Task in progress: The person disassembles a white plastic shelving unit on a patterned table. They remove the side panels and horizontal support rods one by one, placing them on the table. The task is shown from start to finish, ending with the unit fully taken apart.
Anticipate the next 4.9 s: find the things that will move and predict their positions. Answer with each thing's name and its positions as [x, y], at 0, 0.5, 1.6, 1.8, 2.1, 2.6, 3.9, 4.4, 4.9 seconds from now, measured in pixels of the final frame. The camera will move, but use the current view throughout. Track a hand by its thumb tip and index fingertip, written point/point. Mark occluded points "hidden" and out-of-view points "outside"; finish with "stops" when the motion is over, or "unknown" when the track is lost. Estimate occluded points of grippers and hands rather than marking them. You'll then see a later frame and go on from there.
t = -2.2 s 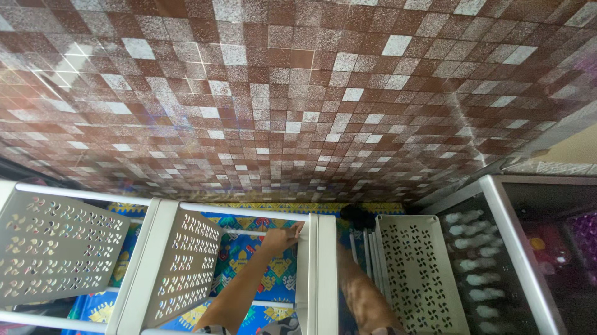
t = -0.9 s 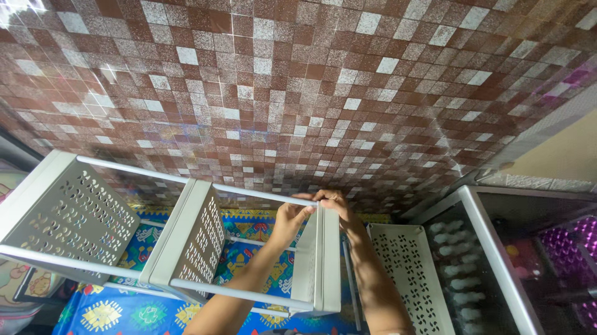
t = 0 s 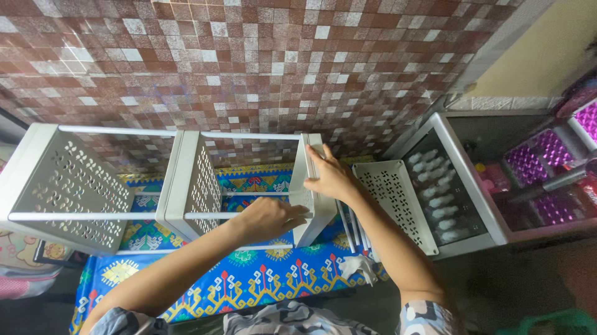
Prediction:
white plastic shelving unit: [182, 191] [183, 184] [165, 198] [162, 200] [163, 196] [132, 207] [157, 192] [158, 201] [151, 202]
white perforated basket tray: [312, 191] [312, 177] [303, 186] [302, 187] [302, 188] [342, 181] [403, 210] stops
white support rod: [244, 215] [203, 244] [203, 244] [203, 244] [203, 244] [203, 244] [203, 244] [281, 225] [251, 232]
white support rod: [250, 136] [249, 113] [248, 128] [246, 128] [247, 128] [244, 131] [276, 120] stops
left hand: [303, 220]/[305, 207] [297, 121]/[298, 102] [301, 127]/[297, 120] [300, 127]/[296, 123] [303, 128]/[302, 119] [304, 134]/[299, 126] [237, 213]/[240, 175] [248, 210]/[242, 163] [244, 210]/[239, 165]
right hand: [308, 184]/[311, 145] [311, 141]/[318, 117] [304, 128]/[309, 117] [305, 128]/[310, 117] [312, 128]/[317, 120] [384, 138]/[387, 133] [460, 247]/[461, 252] [272, 192]/[275, 178] [284, 187]/[293, 184]

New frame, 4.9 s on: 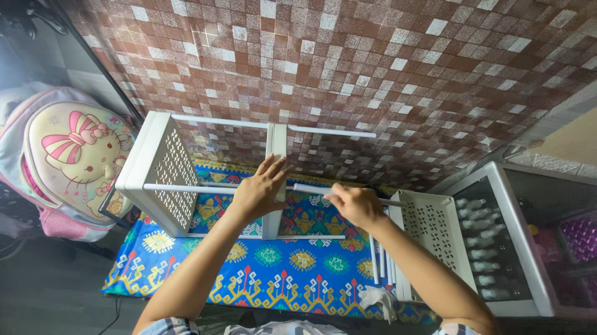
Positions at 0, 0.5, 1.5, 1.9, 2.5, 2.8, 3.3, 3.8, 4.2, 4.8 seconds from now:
white support rod: [347, 196] [374, 207] hidden hidden hidden hidden hidden hidden hidden hidden
white support rod: [332, 132] [332, 132] [332, 138] [335, 144] [335, 144] [336, 142] [339, 146] [337, 144] [339, 146] [363, 165]
right hand: [326, 195]/[334, 195] [370, 202]/[368, 208] [307, 140]/[308, 128] [303, 140]/[309, 140] [308, 143]/[311, 144] [303, 138]/[305, 132] [299, 138]/[304, 145] [300, 140]/[302, 137] [304, 136]/[308, 146] [346, 154]/[342, 151]

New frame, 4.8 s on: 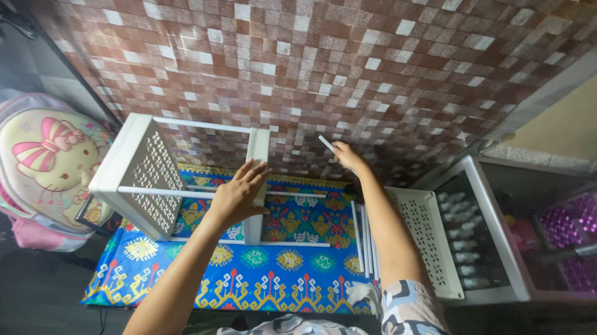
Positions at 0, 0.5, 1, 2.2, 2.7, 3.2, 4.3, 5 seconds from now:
white plastic shelving unit: [191, 181] [197, 179] [195, 184] [214, 210] [216, 211] [217, 212] [214, 211] [210, 209]
white support rod: [347, 160] [353, 231] [355, 235] [355, 235] [355, 235] [355, 235] hidden hidden
white support rod: [295, 244] [295, 244] [301, 246] [319, 259] [324, 259] [341, 266] [351, 231] hidden
white support rod: [296, 195] [296, 195] [296, 195] [296, 195] [296, 195] [296, 195] [296, 195] [310, 275]
left hand: [267, 213]/[270, 168] [271, 215]/[277, 169] [274, 212]/[268, 174] [256, 270]/[240, 266] [262, 270]/[250, 255] [274, 276]/[282, 249] [260, 289]/[248, 271] [259, 281]/[260, 274]
right hand: [332, 150]/[327, 147] [347, 223]/[350, 213] [282, 249]/[283, 242] [296, 266]/[303, 261] [294, 270]/[295, 260] [317, 249]/[314, 253] [337, 220]/[342, 207] [270, 280]/[272, 275]

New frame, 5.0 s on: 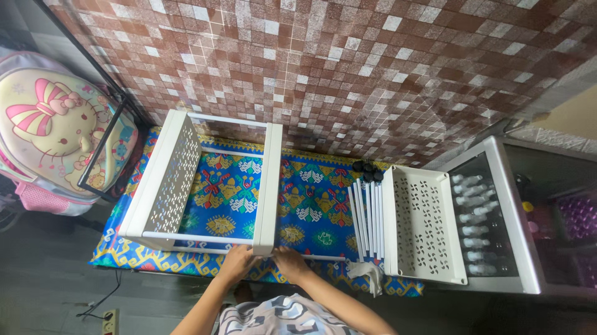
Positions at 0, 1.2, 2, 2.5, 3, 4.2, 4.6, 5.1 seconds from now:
white plastic shelving unit: [211, 184] [206, 185] [213, 191] [211, 192] [217, 187] [222, 199] stops
white support rod: [311, 257] [319, 258] [373, 213] [349, 200] hidden hidden hidden hidden
left hand: [260, 258]/[261, 251] [255, 260]/[253, 256] [262, 261]/[261, 254] [250, 280]/[250, 271] [255, 255]/[257, 247] [265, 137]/[266, 126] [266, 140]/[266, 129] [263, 168]/[260, 155]
right hand: [270, 257]/[273, 252] [266, 260]/[268, 261] [364, 193]/[368, 180] [347, 182]/[356, 171] [258, 255]/[256, 237] [263, 137]/[268, 127] [266, 141]/[270, 133] [268, 141]/[272, 135]

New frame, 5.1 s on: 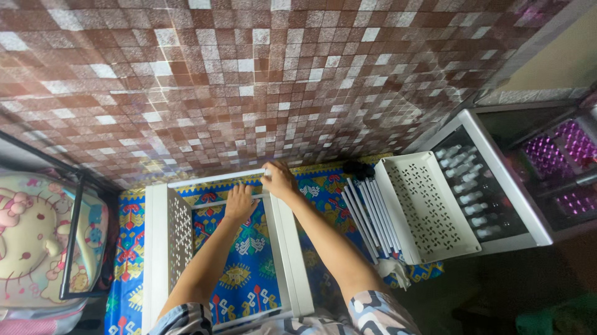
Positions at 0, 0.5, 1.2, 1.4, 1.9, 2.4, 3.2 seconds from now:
white plastic shelving unit: [227, 251] [219, 240] [218, 241] [220, 245] [219, 244] [233, 244] [234, 274]
left hand: [261, 202]/[253, 190] [261, 186]/[254, 180] [263, 185]/[261, 171] [265, 183]/[263, 171] [263, 179]/[261, 167] [268, 214]/[258, 208] [238, 227]/[224, 228]
right hand: [262, 175]/[264, 168] [286, 177]/[278, 176] [271, 188]/[264, 183] [276, 192]/[268, 189] [279, 196]/[271, 196] [288, 245]/[279, 249] outside/[327, 293]

